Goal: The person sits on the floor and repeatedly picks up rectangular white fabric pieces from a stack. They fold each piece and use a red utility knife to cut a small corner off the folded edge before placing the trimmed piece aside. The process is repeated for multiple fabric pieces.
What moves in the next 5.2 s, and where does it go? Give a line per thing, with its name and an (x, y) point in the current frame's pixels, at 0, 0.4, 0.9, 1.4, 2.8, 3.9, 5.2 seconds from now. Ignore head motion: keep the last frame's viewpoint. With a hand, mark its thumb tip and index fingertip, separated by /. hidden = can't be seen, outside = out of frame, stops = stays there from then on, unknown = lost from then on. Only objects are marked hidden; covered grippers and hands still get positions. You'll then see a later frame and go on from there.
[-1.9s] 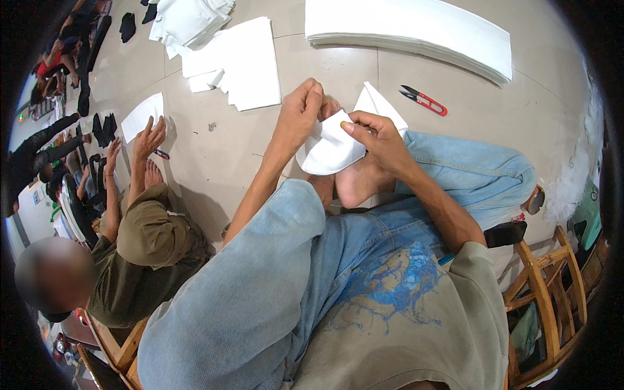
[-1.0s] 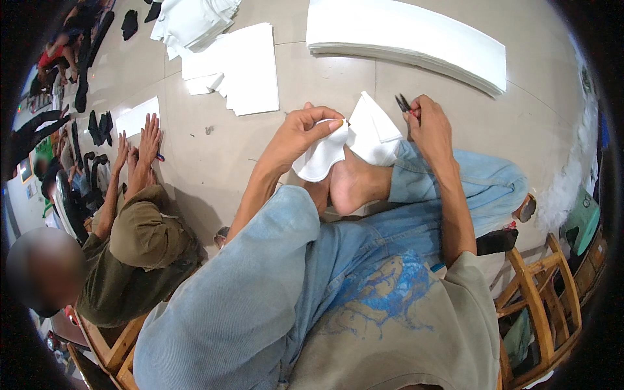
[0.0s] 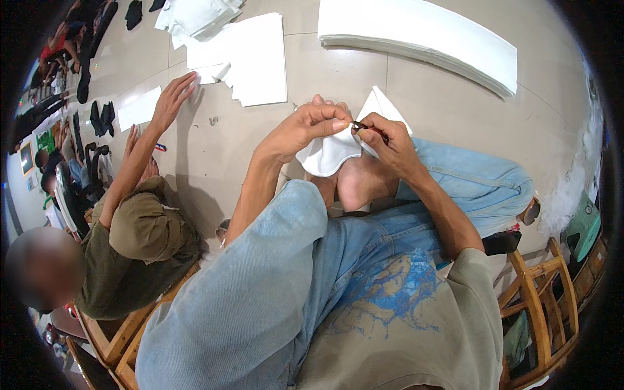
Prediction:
red thread snips: (369, 130) (368, 129) (370, 128) (422, 96) stops
white fabric strip: (329, 152) (328, 152) (329, 151) (350, 140) (431, 30) (423, 32) (421, 27)
left hand: (344, 126)/(350, 129) (344, 124)/(352, 126) (345, 123)/(353, 126) (356, 118)/(358, 118) outside (341, 13)/outside (358, 122)/(352, 111)
right hand: (357, 133)/(361, 135) (358, 130)/(359, 135) (360, 128)/(362, 131) (373, 131)/(373, 118) (524, 68)/(518, 57) (510, 51)/(511, 45) (413, 113)/(421, 104)

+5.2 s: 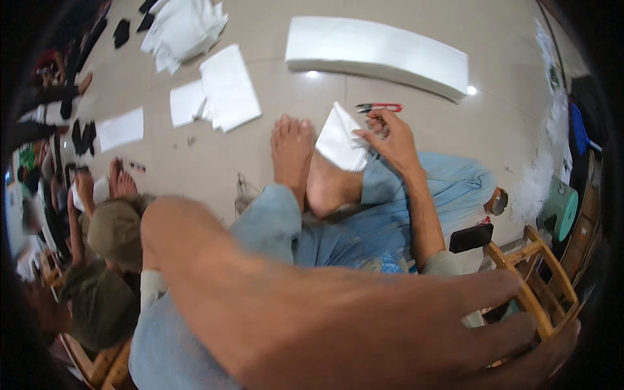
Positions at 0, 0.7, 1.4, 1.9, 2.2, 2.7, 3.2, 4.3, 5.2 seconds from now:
white fabric strip: (342, 139) (492, 135) (355, 145) (387, 60) (346, 130) (302, 153) (413, 102) (286, 152) (296, 148)
left hand: (319, 136)/(314, 126) (303, 123)/(309, 123) (223, 104)/(228, 84) (225, 102)/(232, 85) (214, 111)/(220, 94) (269, 118)/(277, 112) (290, 110)/(319, 124) (246, 148)/(247, 142) (307, 108)/(308, 108)
right hand: (368, 123)/(376, 115) (527, 166)/(521, 143) (395, 124)/(391, 115) (456, 110)/(459, 101) (411, 112)/(405, 106) (334, 141)/(332, 137) (431, 107)/(423, 108) (318, 146)/(316, 134) (329, 116)/(324, 109)

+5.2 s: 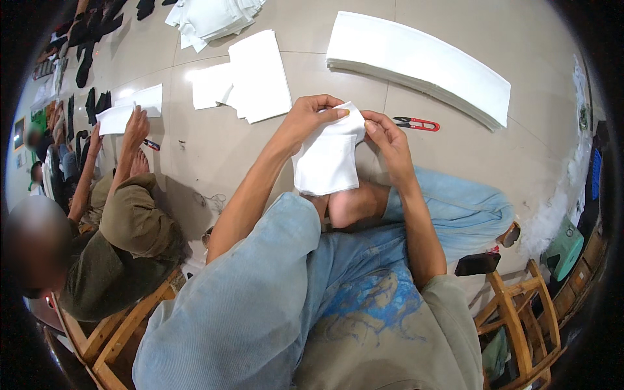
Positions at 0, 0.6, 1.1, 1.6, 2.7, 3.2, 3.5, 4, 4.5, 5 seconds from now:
red thread snips: (417, 124) (417, 124) (402, 131) (375, 135) (367, 138) (390, 124) (407, 127) stops
white fabric strip: (328, 153) (339, 154) (333, 157) (324, 164) (322, 167) (321, 165) (332, 158) (330, 140) (302, 149) (459, 58)
left hand: (346, 112)/(345, 111) (347, 111)/(350, 114) (347, 120)/(353, 125) (347, 129)/(354, 135) (348, 134)/(351, 137) (351, 130)/(355, 136) (339, 117)/(333, 110) (346, 164)/(344, 152) (219, 146)/(228, 134) (307, 11)/(311, 14)
right hand: (368, 125)/(362, 115) (368, 108)/(364, 102) (400, 124)/(400, 121) (363, 136)/(360, 131) (358, 140)/(351, 141) (382, 126)/(384, 122) (364, 137)/(365, 125) (358, 130)/(355, 145) (376, 125)/(373, 122) (522, 112)/(519, 101)

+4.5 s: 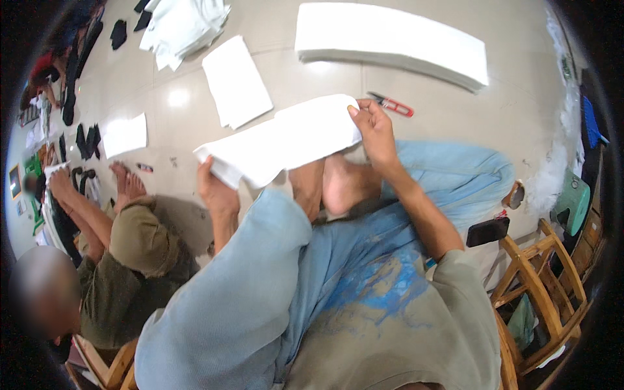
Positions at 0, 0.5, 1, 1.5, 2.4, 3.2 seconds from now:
white fabric strip: (281, 139) (408, 13) (416, 15) (393, 13) (355, 13) (355, 13)
folded white fabric bundle: (237, 82) (237, 82) (237, 82) (237, 82) (233, 95) (204, 142)
left hand: (206, 156)/(213, 143) (265, 11)/(270, 14) (298, 18)/(290, 18) (348, 32)/(329, 4) (322, 129)/(315, 119) (283, 120)/(277, 110)
right hand: (354, 105)/(351, 104) (498, 64)/(492, 54) (483, 61)/(480, 50) (453, 52)/(468, 39) (410, 65)/(403, 53) (442, 31)/outside

